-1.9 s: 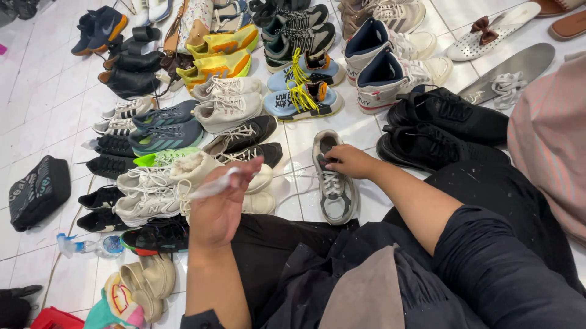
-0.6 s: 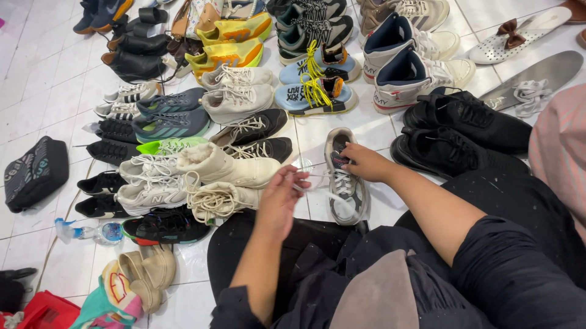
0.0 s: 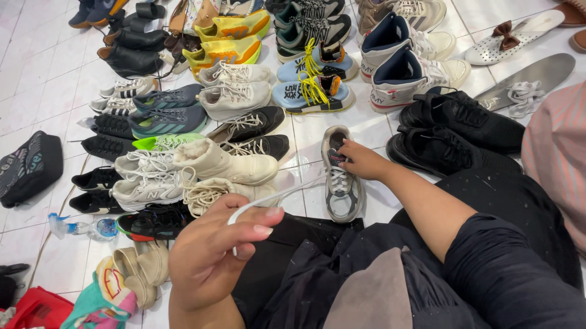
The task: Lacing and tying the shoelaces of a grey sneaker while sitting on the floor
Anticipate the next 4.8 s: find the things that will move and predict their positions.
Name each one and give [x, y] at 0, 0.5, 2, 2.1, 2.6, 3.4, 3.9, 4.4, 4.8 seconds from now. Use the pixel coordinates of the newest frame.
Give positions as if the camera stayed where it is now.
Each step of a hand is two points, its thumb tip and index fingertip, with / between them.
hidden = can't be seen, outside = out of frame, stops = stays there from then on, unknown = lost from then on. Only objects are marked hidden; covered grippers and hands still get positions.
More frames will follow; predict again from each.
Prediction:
grey sneaker: [342, 176] [337, 170] [341, 165] [340, 164] [346, 169] [349, 173] [352, 175] [345, 175] [345, 175]
white shoelace: [293, 190] [327, 170] [347, 175] [348, 174] [352, 176] [365, 152] [424, 127] [374, 159] [347, 172]
left hand: [247, 243]/[269, 235] [309, 167]/[315, 162] [350, 163]/[349, 151] [350, 163]/[349, 153] [348, 168]/[345, 164] [345, 170]/[340, 157] [342, 174]/[346, 156] [334, 185]/[326, 171] [327, 177]/[326, 179]
right hand: [341, 165]/[337, 156] [358, 154]/[357, 147] [361, 168]/[362, 161] [361, 167]/[362, 161] [359, 167]/[361, 163] [407, 95]/[406, 104] [577, 36]/[566, 58] [422, 102]/[408, 93] [374, 151]/[369, 154]

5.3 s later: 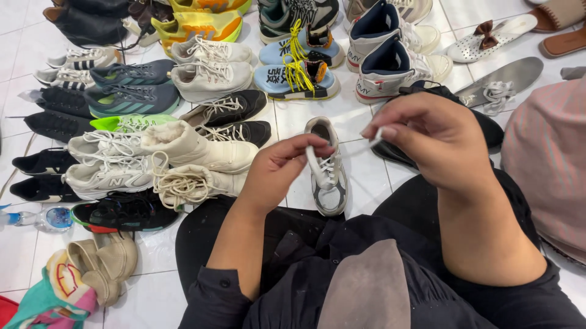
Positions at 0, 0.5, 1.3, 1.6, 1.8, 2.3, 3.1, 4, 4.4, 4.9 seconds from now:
white shoelace: [324, 164] [348, 177] [334, 161] [336, 168] [339, 174] [341, 163] [354, 161] [333, 161] [329, 168] [326, 174]
left hand: [307, 156]/[322, 144] [348, 169]/[350, 179] [340, 161]/[356, 167] [344, 170]/[359, 174] [348, 181]/[360, 183] [347, 169]/[353, 181] [351, 171]/[356, 165] [252, 187]/[252, 193] [309, 180]/[301, 163] [318, 188]/[311, 178]
right hand: [379, 130]/[380, 125] [368, 190]/[365, 182] [347, 161]/[342, 145] [352, 152]/[335, 147] [354, 155]/[338, 149] [374, 149]/[366, 148] [356, 140]/[340, 152] [477, 94]/[476, 91] [365, 132]/[361, 118] [326, 162]/[330, 149]

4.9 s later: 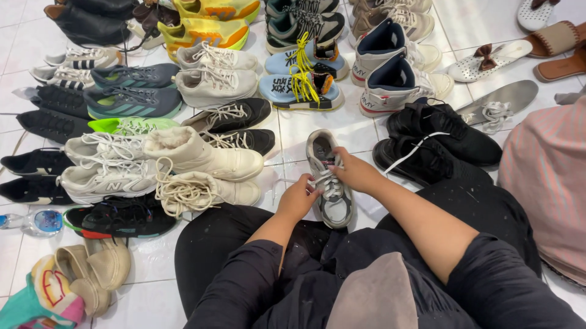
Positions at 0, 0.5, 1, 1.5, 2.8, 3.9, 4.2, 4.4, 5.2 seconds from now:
white shoelace: [329, 179] [327, 173] [325, 170] [320, 165] [326, 166] [330, 177] [326, 177] [328, 179] [321, 187]
left hand: [321, 192]/[314, 183] [317, 183]/[314, 181] [295, 166]/[291, 165] [308, 154]/[309, 158] [319, 154]/[320, 148] [322, 185]/[326, 172] [320, 176]/[320, 174] [321, 184]/[317, 178] [152, 147]/[179, 172]
right hand: [330, 167]/[333, 154] [334, 161]/[328, 156] [345, 163]/[349, 163] [334, 152]/[342, 156] [346, 155]/[342, 145] [337, 166]/[327, 154] [331, 174]/[325, 167] [333, 172]/[331, 170] [431, 111]/[439, 125]

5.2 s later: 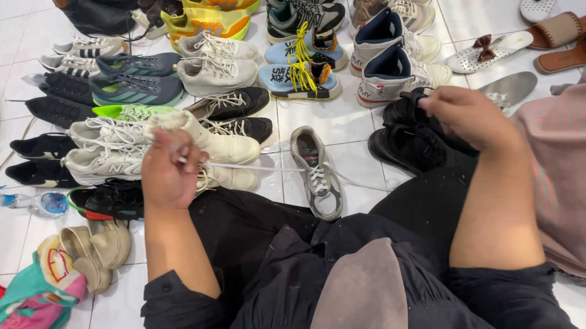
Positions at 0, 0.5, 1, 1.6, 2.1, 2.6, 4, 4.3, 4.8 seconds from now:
grey sneaker: [316, 174] [316, 174] [320, 174] [316, 169] [318, 168] [315, 168] [315, 167] [315, 166] [311, 163]
white shoelace: [312, 172] [316, 173] [323, 174] [355, 140] [326, 158] [315, 169] [313, 173] [313, 171] [301, 156]
left hand: [152, 130]/[178, 154] [270, 144]/[260, 141] [313, 184]/[315, 166] [314, 177]/[312, 153] [312, 162]/[298, 153] [310, 162]/[303, 164] [307, 163]/[305, 161] [308, 162]/[304, 161] [266, 147]/[270, 149]
right hand: [421, 101]/[429, 114] [326, 170]/[330, 171] [327, 168]/[333, 170] [489, 91]/[486, 104] [377, 119]/[366, 111] [315, 151]/[316, 152] [311, 156]/[312, 155] [312, 155]/[310, 149] [315, 142]/[313, 144]

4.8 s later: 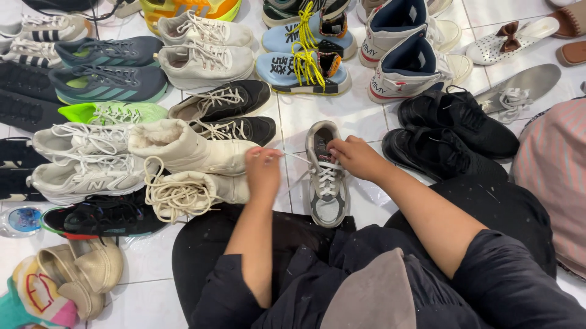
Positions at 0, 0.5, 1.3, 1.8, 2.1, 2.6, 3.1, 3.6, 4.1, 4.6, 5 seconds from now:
grey sneaker: [327, 175] [329, 178] [330, 179] [331, 179] [331, 179] [330, 180] [333, 182] stops
white shoelace: [316, 167] [272, 183] [326, 180] [328, 180] [328, 181] [325, 178] [317, 180] [319, 189] [336, 182] stops
left hand: [276, 158]/[281, 160] [134, 187]/[141, 185] [312, 168]/[312, 165] [317, 170]/[315, 167] [307, 172]/[313, 166] [306, 178]/[308, 166] [268, 209]/[272, 200] [283, 209]/[287, 202] [331, 164]/[331, 165] [334, 168]/[334, 167] [334, 168]/[335, 167]
right hand: [331, 151]/[328, 153] [328, 154]/[325, 158] [324, 165]/[321, 160] [329, 165]/[321, 159] [327, 167]/[319, 160] [331, 162]/[323, 145] [333, 165]/[329, 160] [333, 167]/[328, 165] [347, 164]/[331, 154] [350, 169]/[348, 165] [350, 172]/[349, 166]

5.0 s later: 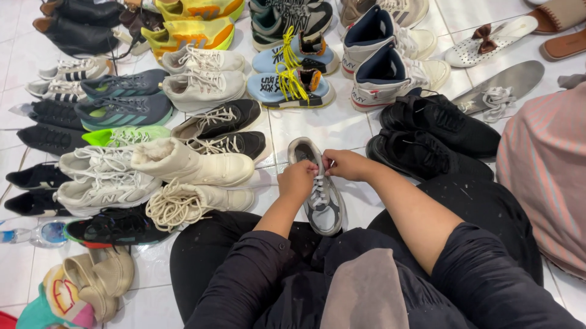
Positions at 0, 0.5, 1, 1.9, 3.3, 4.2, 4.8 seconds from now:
grey sneaker: [317, 187] [316, 184] [316, 181] [325, 190] [331, 210] stops
white shoelace: [318, 185] [319, 185] [320, 185] [351, 149] [331, 170] [326, 186] [331, 180]
left hand: [315, 173]/[316, 172] [316, 173]/[318, 168] [317, 173]/[311, 171] [310, 168]/[314, 163] [306, 194]/[295, 180] [293, 177]/[309, 160] [325, 164]/[334, 155]
right hand: [327, 175]/[327, 170] [327, 175]/[328, 170] [327, 174]/[329, 170] [456, 69]/[461, 69] [401, 118]/[397, 109] [371, 147]/[362, 119] [340, 174]/[339, 170]

